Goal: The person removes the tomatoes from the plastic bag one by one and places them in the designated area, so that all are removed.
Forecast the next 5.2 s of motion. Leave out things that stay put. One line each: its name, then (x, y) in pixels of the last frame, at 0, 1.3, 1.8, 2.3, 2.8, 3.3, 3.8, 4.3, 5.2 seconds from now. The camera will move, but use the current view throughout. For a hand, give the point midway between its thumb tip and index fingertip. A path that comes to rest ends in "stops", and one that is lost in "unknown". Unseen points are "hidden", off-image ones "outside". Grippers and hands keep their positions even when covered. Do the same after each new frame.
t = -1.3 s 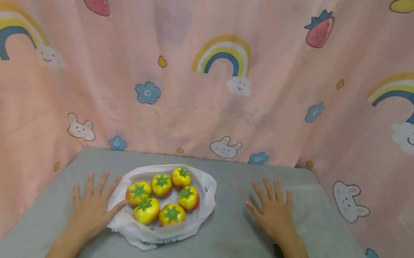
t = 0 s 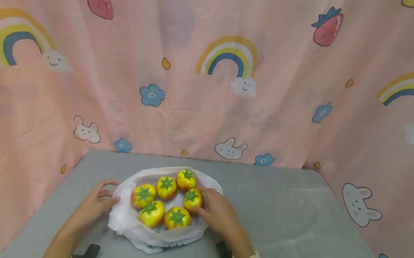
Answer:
yellow-red tomato: (193, 200) (195, 197) (196, 194) (201, 192) (211, 187) (223, 184) (230, 184) (236, 185) (236, 189)
left hand: (128, 189) (128, 193) (127, 194) stops
right hand: (200, 198) (200, 195) (200, 192) (206, 191) (217, 186) (228, 182) (236, 181) (242, 182) (243, 186)

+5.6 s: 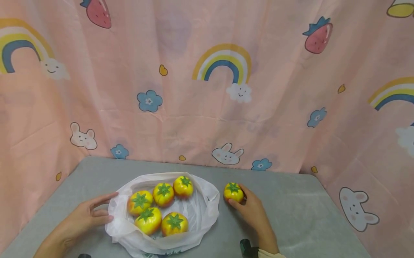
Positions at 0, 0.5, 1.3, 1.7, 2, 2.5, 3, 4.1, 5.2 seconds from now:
yellow-red tomato: (175, 224) (175, 224) (175, 224) (175, 224) (175, 224) (174, 225) (175, 225) (177, 222) (222, 195)
right hand: (241, 191) (243, 190) (208, 197) (186, 217) (180, 222) (178, 226) (180, 221) (182, 221) (226, 193)

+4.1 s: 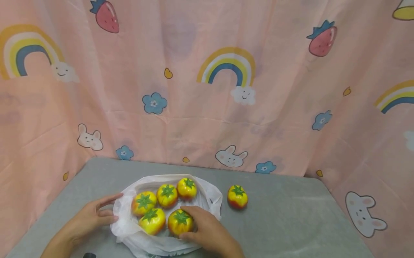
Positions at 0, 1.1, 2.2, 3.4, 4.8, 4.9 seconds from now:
yellow-red tomato: (180, 223) (225, 196) (261, 193) (258, 198) stops
right hand: (185, 222) (229, 195) (265, 190) (262, 195) (198, 178) (197, 180)

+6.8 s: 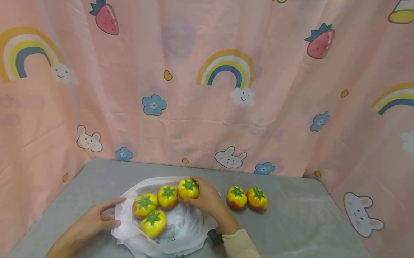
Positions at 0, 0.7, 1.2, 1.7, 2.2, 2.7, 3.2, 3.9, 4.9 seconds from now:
yellow-red tomato: (189, 190) (195, 189) (203, 191) (210, 190) (214, 189) (220, 188) (228, 187) (242, 188) (262, 189)
right hand: (194, 187) (200, 186) (208, 188) (216, 188) (219, 186) (224, 184) (234, 183) (247, 184) (266, 185)

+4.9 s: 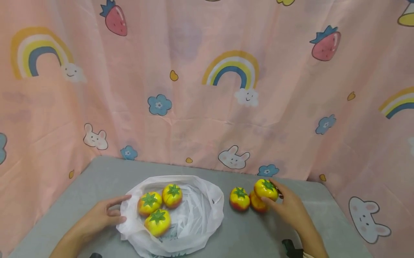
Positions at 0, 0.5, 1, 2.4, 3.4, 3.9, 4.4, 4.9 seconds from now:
yellow-red tomato: (266, 191) (275, 193) (280, 199) (279, 205) stops
right hand: (270, 187) (280, 187) (284, 193) (282, 200) (284, 201) (282, 201) (282, 196) (256, 187)

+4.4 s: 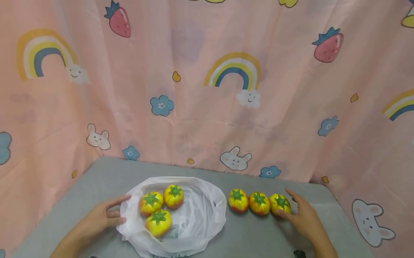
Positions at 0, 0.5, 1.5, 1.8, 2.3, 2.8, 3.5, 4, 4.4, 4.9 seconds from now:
yellow tomato: (158, 222) (158, 222) (158, 222) (158, 222) (158, 223) (159, 223) (162, 222) (164, 219) (167, 217) (178, 214)
right hand: (284, 197) (257, 189) (197, 199) (183, 204) (168, 215) (166, 220) (168, 218) (171, 216) (173, 214) (184, 211)

